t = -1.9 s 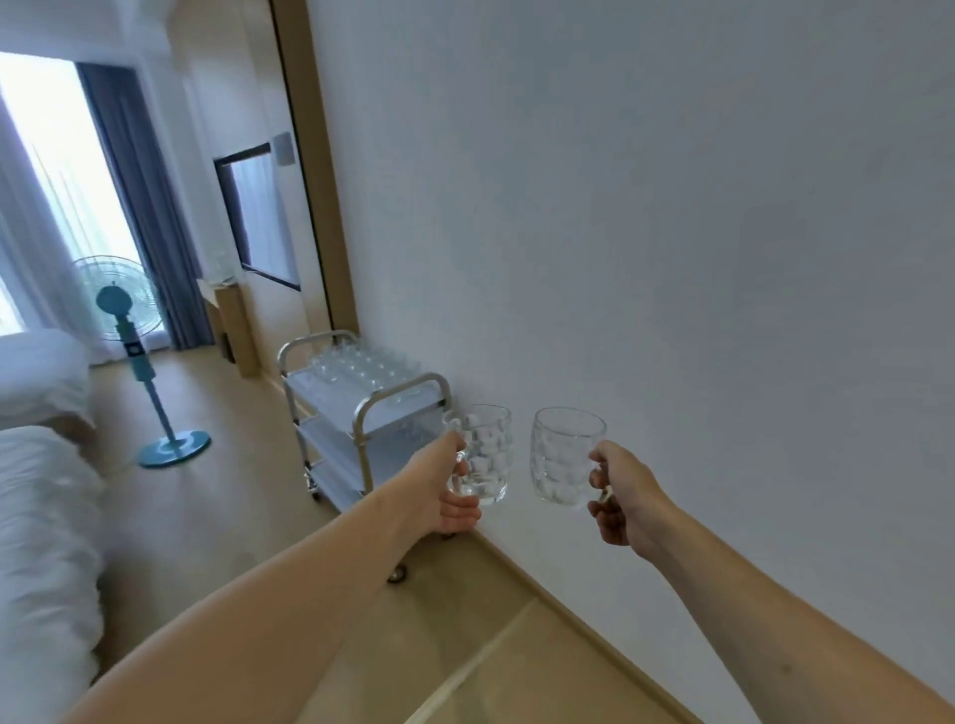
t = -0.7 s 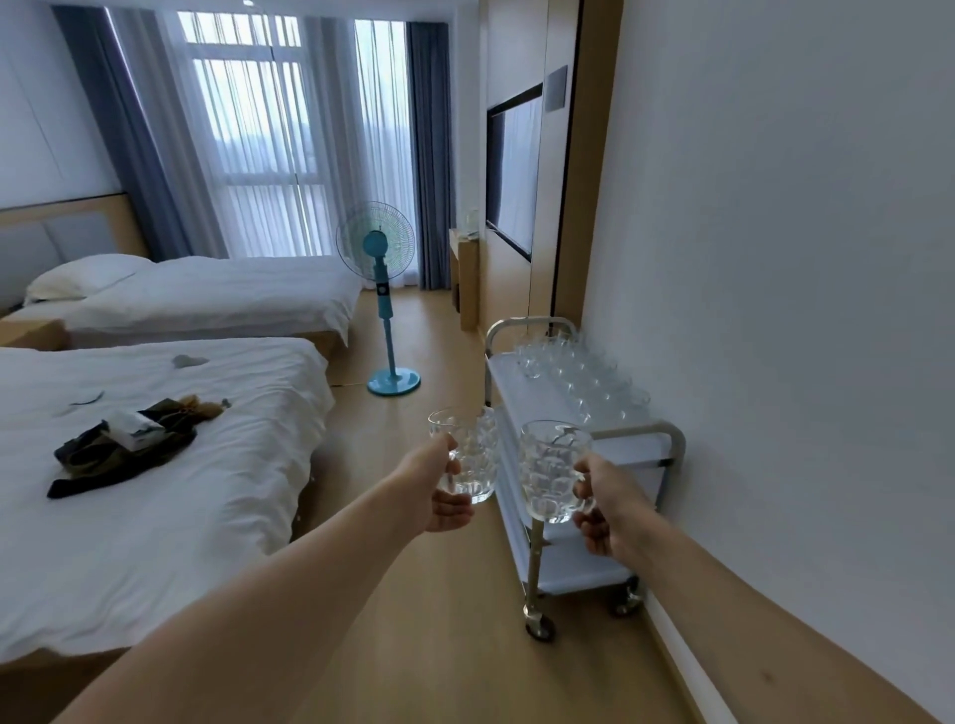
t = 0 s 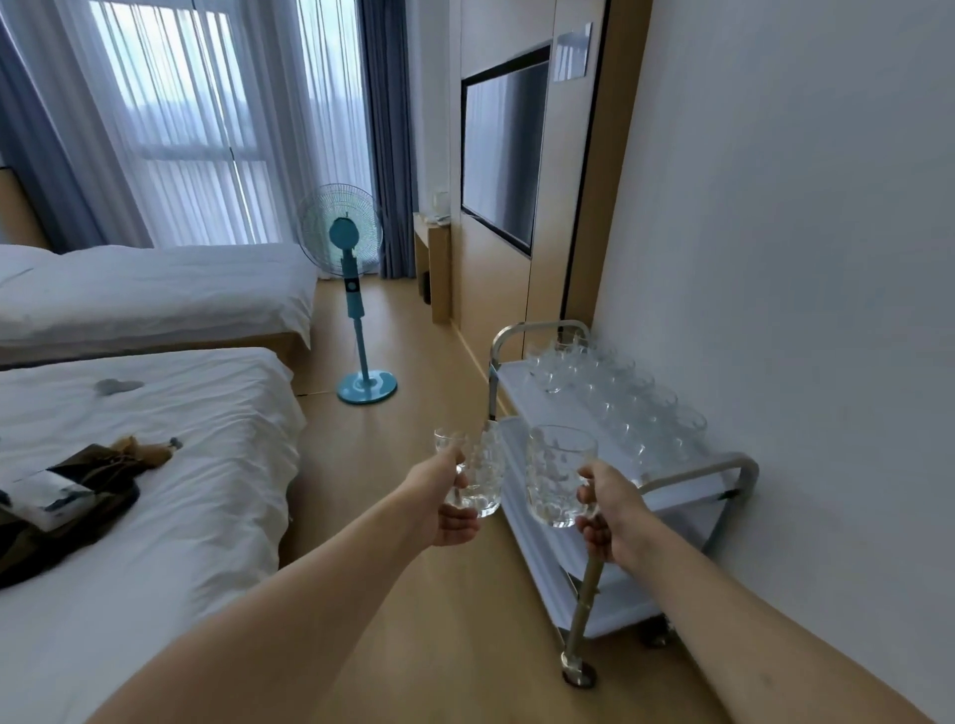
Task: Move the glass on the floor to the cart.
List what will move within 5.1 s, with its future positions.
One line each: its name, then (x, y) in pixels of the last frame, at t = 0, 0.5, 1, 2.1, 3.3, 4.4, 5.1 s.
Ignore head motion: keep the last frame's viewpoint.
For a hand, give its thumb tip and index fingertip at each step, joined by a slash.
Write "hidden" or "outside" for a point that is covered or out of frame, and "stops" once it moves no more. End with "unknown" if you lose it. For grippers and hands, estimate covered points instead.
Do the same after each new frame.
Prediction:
clear dimpled glass mug: (472, 470) (455, 449) (483, 400) (537, 373) (566, 379) stops
clear dimpled glass mug: (560, 475) (526, 457) (538, 411) (564, 399) (583, 401) (586, 402) hidden
left hand: (466, 458)/(467, 487) (450, 440)/(453, 463) (482, 393)/(482, 409) (537, 380)/(532, 388) (559, 393)/(560, 404) (563, 390)/(562, 397) (572, 343)/(583, 345)
right hand: (580, 473)/(581, 495) (542, 453)/(541, 469) (547, 410)/(547, 418) (567, 404)/(559, 411) (578, 419)/(573, 421) (577, 408)/(581, 425) (574, 370)/(596, 381)

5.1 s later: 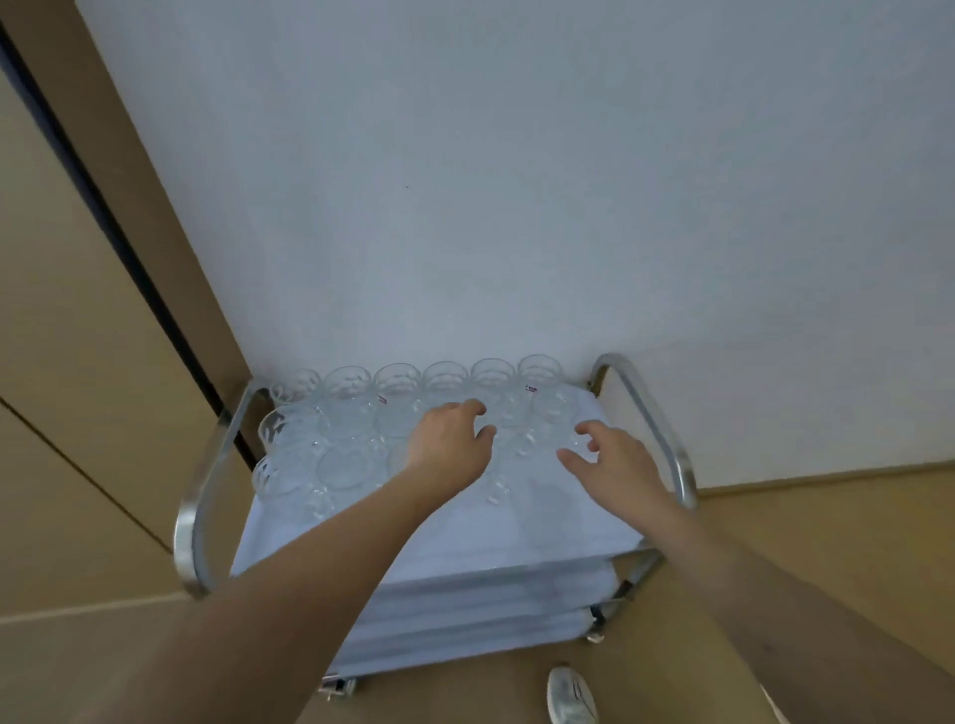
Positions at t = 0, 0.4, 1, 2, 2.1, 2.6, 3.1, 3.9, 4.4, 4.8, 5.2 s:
left hand: (490, 420)/(479, 406) (693, 421)/(684, 392) outside outside outside outside outside outside outside outside outside
right hand: (558, 448)/(576, 429) (743, 468)/(764, 436) outside outside outside outside outside outside outside outside outside

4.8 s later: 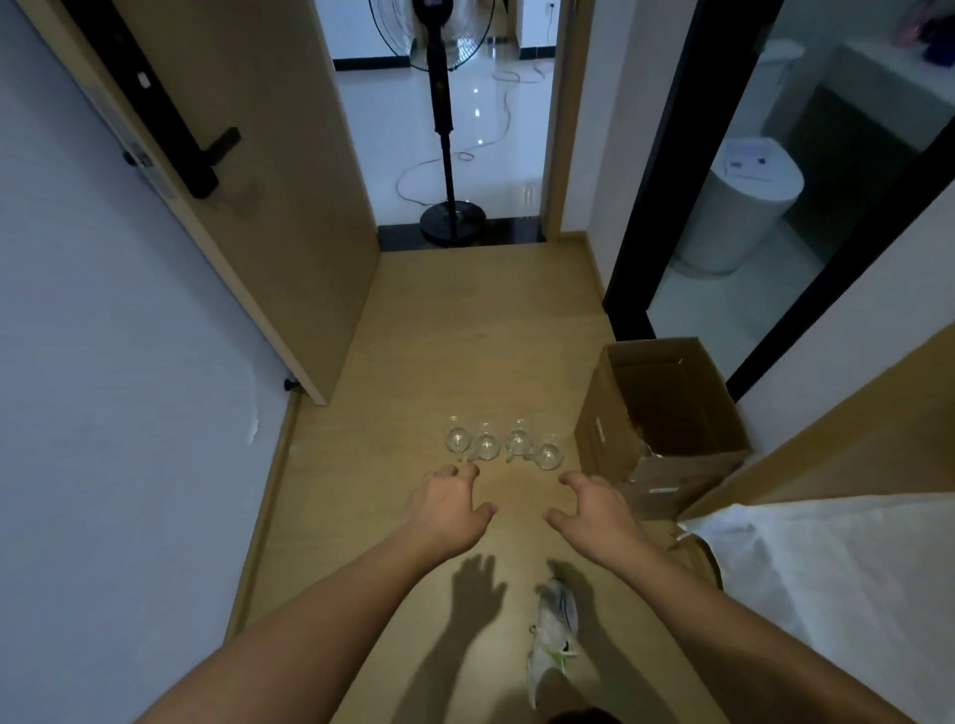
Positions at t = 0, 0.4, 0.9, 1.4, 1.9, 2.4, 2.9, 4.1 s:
clear dimpled glass mug: (519, 439) (519, 439) (519, 439) (519, 439) (518, 437) (519, 445) (512, 414) (284, 53)
clear dimpled glass mug: (549, 452) (549, 452) (549, 452) (549, 452) (551, 451) (563, 456) (578, 424) (402, 56)
left hand: (495, 501)/(471, 470) (520, 422)/(500, 410) (512, 426)/(498, 419) (511, 461)/(503, 456) (517, 455)/(515, 454) (523, 448)/(525, 457) (515, 408)/(517, 423) (270, 29)/(293, 61)
right hand: (541, 507)/(559, 474) (561, 424)/(571, 411) (541, 434)/(552, 429) (519, 458)/(526, 460) (524, 447)/(521, 448) (552, 454)/(548, 460) (563, 421)/(562, 429) (393, 56)/(399, 76)

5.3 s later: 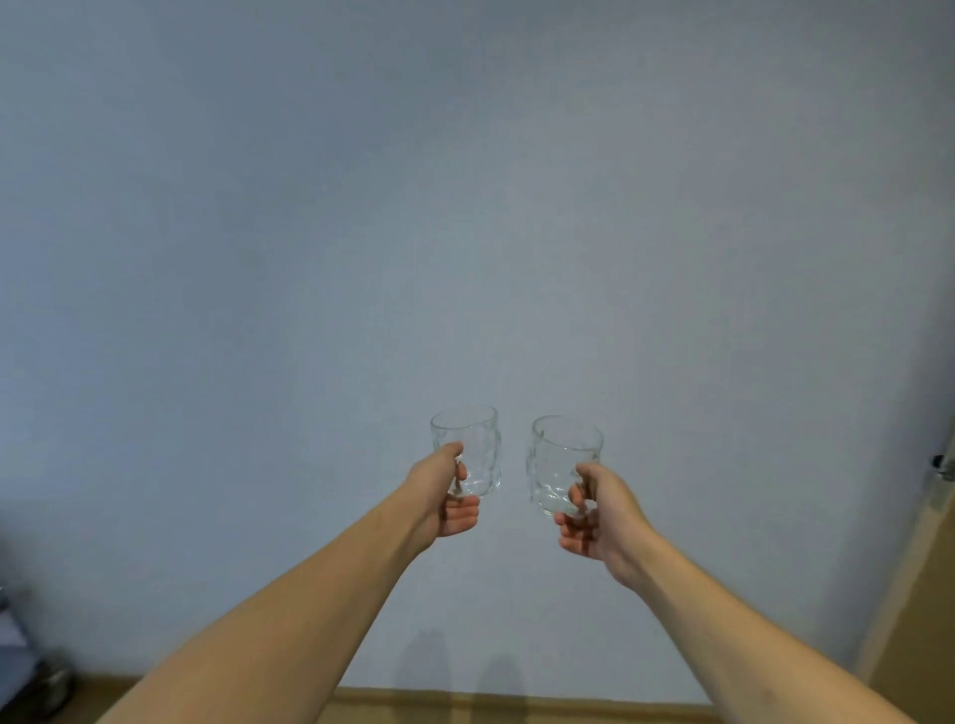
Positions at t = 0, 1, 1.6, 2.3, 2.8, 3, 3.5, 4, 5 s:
clear dimpled glass mug: (467, 449) outside outside outside outside outside outside outside outside
clear dimpled glass mug: (564, 464) outside outside outside outside outside outside outside outside
left hand: (461, 450)/(461, 474) outside outside outside outside outside outside outside outside
right hand: (579, 472)/(584, 505) outside outside outside outside outside outside outside outside

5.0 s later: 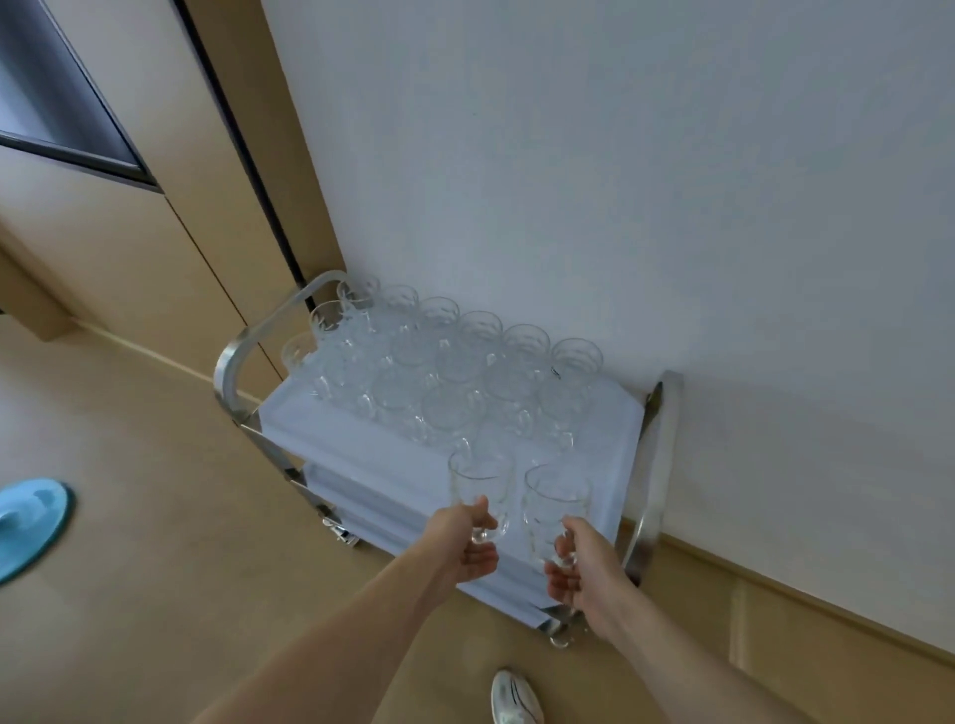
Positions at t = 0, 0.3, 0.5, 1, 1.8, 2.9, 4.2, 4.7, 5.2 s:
clear dimpled glass mug: (480, 490) (487, 475) (490, 470) (495, 464) (502, 432) (501, 424) hidden hidden hidden
clear dimpled glass mug: (555, 508) (553, 488) (555, 481) (558, 466) (557, 458) (558, 449) hidden hidden hidden
left hand: (487, 503)/(493, 532) (490, 498)/(503, 521) (496, 503)/(511, 522) (507, 497)/(519, 517) (514, 469)/(517, 481) (515, 460)/(515, 460) outside unknown
right hand: (563, 524)/(563, 554) (558, 518)/(561, 542) (560, 518)/(560, 539) (567, 501)/(557, 525) (575, 490)/(561, 507) (562, 489)/(579, 488) outside unknown

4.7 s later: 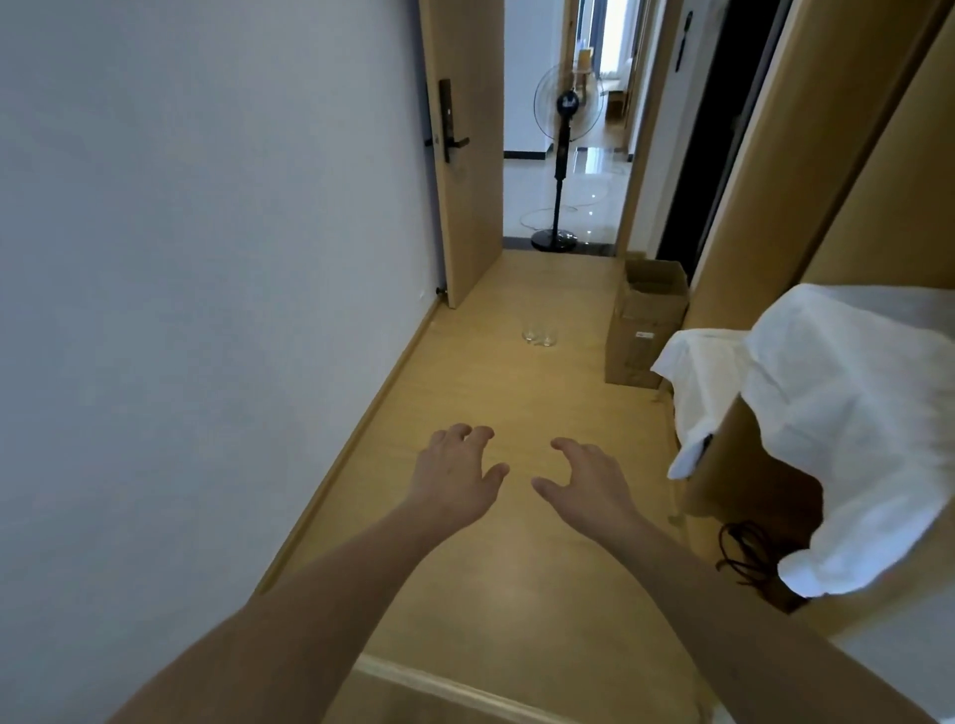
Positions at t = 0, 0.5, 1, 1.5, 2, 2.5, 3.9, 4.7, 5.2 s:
clear dimpled glass mug: (531, 334) (531, 334) (531, 334) (531, 334) (531, 334) (531, 334) (531, 335) (525, 268) (497, 166)
clear dimpled glass mug: (548, 337) (548, 337) (548, 337) (548, 337) (548, 337) (548, 337) (551, 337) (554, 263) (529, 157)
left hand: (505, 461)/(488, 429) (499, 337)/(491, 321) (491, 291)/(485, 281) (516, 245)/(507, 241) (521, 232)/(514, 231) (514, 225)/(510, 227) (533, 325)/(534, 327) (524, 253)/(528, 252) (499, 147)/(503, 150)
right hand: (532, 474)/(553, 440) (516, 352)/(538, 337) (505, 306)/(524, 300) (531, 258)/(544, 257) (532, 242)/(543, 243) (524, 232)/(536, 237) (536, 326)/(536, 327) (547, 250)/(547, 248) (535, 148)/(534, 149)

